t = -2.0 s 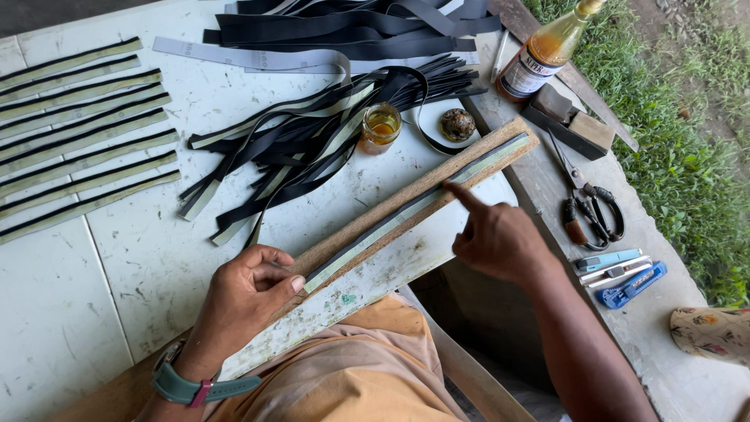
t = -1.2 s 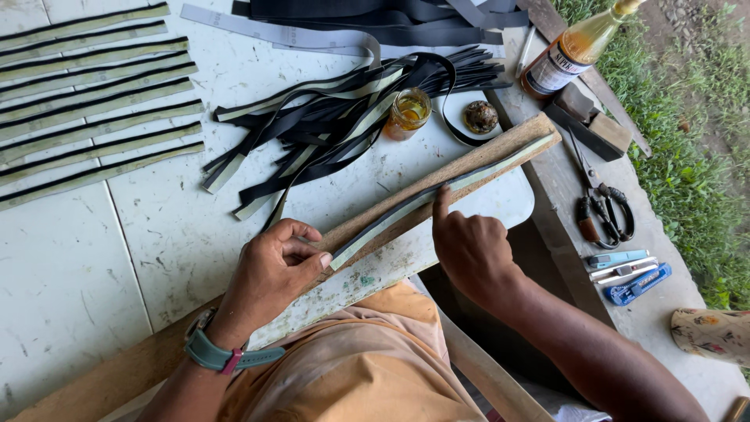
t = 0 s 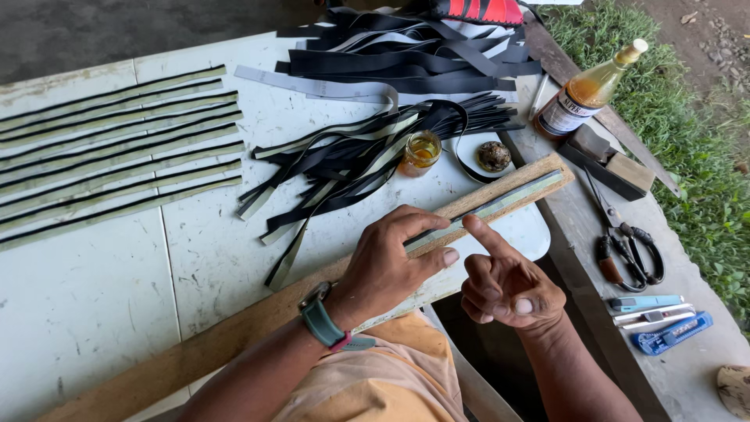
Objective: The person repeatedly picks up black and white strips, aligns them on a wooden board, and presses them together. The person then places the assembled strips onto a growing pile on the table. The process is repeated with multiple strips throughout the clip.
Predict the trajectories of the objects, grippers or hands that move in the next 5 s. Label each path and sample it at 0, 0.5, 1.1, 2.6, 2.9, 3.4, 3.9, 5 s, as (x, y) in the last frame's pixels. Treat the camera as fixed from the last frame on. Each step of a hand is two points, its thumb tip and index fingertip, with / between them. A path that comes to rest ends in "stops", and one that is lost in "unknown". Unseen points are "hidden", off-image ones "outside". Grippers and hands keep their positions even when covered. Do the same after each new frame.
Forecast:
black and pale green strip: (459, 226) (454, 225) (454, 225) (450, 225) (449, 225) (444, 230) (441, 228) (441, 222)
left hand: (453, 257)/(443, 226) (401, 224)/(396, 232) (258, 247)/(248, 247) (341, 282)/(338, 275) (342, 279)/(339, 272) (343, 280)/(343, 272) (341, 281)/(339, 271) (339, 279)/(334, 261)
right hand: (524, 306)/(466, 218) (504, 265)/(484, 186) (448, 177)/(429, 149) (496, 289)/(458, 217) (457, 297)/(419, 225) (456, 172)/(449, 148) (443, 166)/(435, 146) (434, 312)/(395, 243)

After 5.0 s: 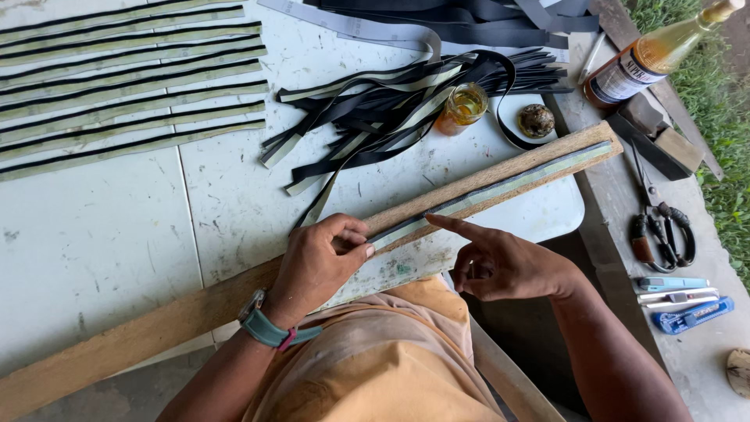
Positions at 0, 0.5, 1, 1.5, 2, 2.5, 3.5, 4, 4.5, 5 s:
black and pale green strip: (483, 195) (480, 196) (480, 195) (479, 196) (477, 193) (481, 197) (508, 187) (494, 197) (498, 190) (489, 195)
left hand: (370, 249)/(364, 230) (361, 244)/(358, 221) (356, 237)/(349, 217) (371, 249)/(366, 239) (369, 254)/(369, 242) (364, 254)/(364, 244) (386, 245)/(383, 234) (377, 243)/(390, 231) (365, 247)/(343, 206) (354, 236)/(337, 212)
right hand: (467, 288)/(428, 214) (433, 292)/(395, 222) (419, 299)/(392, 228) (467, 272)/(451, 213) (479, 243)/(467, 195) (497, 231)/(485, 187) (522, 218)/(526, 181) (474, 244)/(485, 173) (402, 226)/(369, 148) (397, 236)/(350, 154)

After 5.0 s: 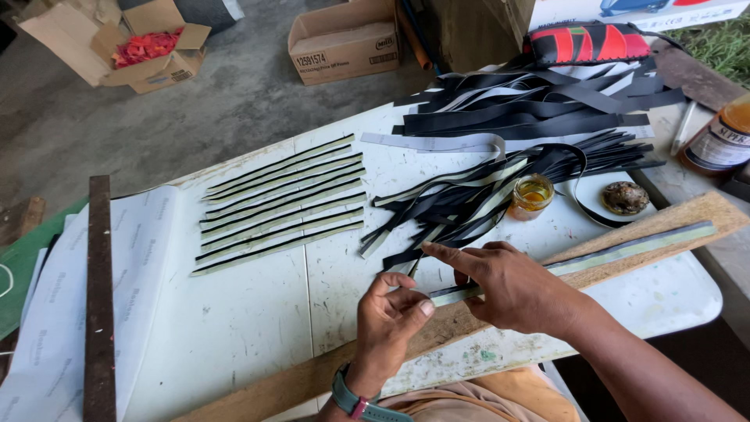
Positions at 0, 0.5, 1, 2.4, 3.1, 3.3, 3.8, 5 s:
black and pale green strip: (565, 265) (314, 241) (234, 251) (221, 252) (227, 246) (232, 244) (248, 243) (248, 243)
left hand: (429, 301)/(416, 279) (245, 252)/(229, 230) (143, 278)/(124, 269) (105, 298)/(88, 274) (112, 280)/(104, 278) (118, 278)/(105, 273) (122, 281)/(93, 275) (454, 145)/(453, 147)
right hand: (467, 304)/(421, 231) (386, 243)/(346, 201) (337, 237)/(304, 205) (340, 233)/(318, 199) (352, 231)/(332, 196) (352, 230)/(333, 195) (354, 229)/(337, 192) (560, 188)/(605, 135)

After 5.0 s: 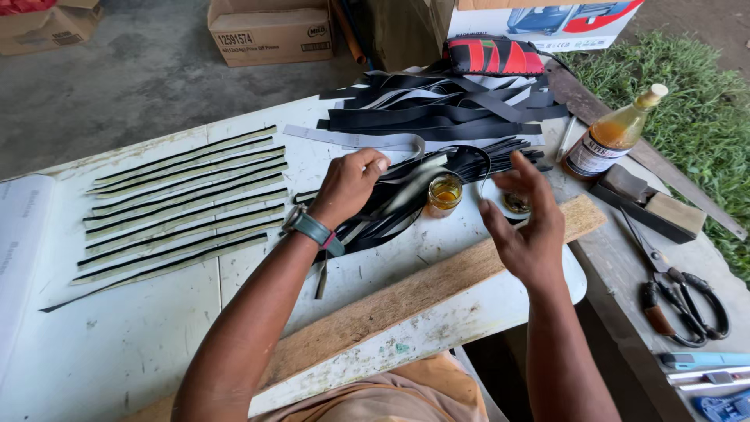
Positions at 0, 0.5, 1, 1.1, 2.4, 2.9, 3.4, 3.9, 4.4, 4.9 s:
black and pale green strip: hidden (419, 171) (428, 137) (415, 130) hidden (451, 196) (496, 228) (467, 269) (456, 275) (450, 274)
left hand: (387, 162)/(386, 164) (410, 165)/(406, 167) (404, 143)/(400, 137) (401, 131)/(399, 124) (408, 206)/(395, 168) (480, 165)/(480, 160) (404, 283)/(407, 263) (354, 320)/(354, 314) (345, 326)/(348, 320) (347, 328)/(348, 317)
right hand: (481, 204)/(515, 156) (479, 171)/(504, 110) (489, 161)/(516, 106) (486, 151)/(512, 99) unknown

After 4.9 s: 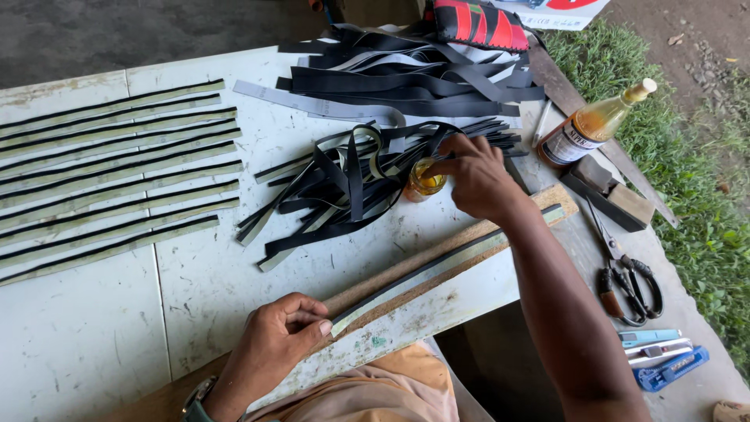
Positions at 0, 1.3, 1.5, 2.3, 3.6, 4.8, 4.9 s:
left hand: (330, 322)/(327, 309) (324, 322)/(316, 308) (322, 325)/(314, 308) (325, 325)/(324, 309) (327, 322)/(318, 298) (330, 313)/(323, 289) (330, 313)/(321, 288)
right hand: (469, 183)/(426, 175) (554, 263)/(559, 197) (542, 277)/(544, 204) (467, 188)/(432, 174) (520, 299)/(504, 222) (452, 196)/(447, 176) (448, 200)/(442, 181)

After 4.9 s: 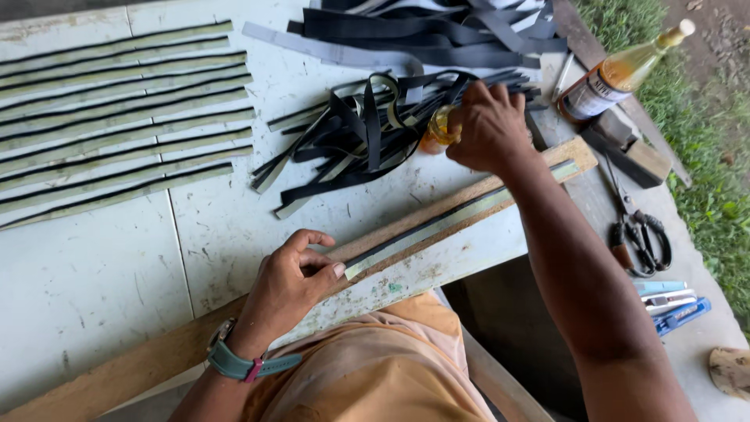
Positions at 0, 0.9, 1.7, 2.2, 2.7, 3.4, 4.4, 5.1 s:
left hand: (341, 266)/(330, 242) (341, 266)/(327, 238) (326, 254)/(325, 242) (338, 274)/(327, 256) (331, 268)/(322, 254) (316, 254)/(311, 238) (345, 276)/(335, 258) (338, 278)/(339, 266)
right hand: (458, 157)/(452, 137) (421, 318)/(410, 223) (448, 197)/(453, 162) (472, 136)/(440, 122) (493, 157)/(456, 142) (405, 306)/(386, 226) (447, 266)/(434, 211) (459, 255)/(443, 218)

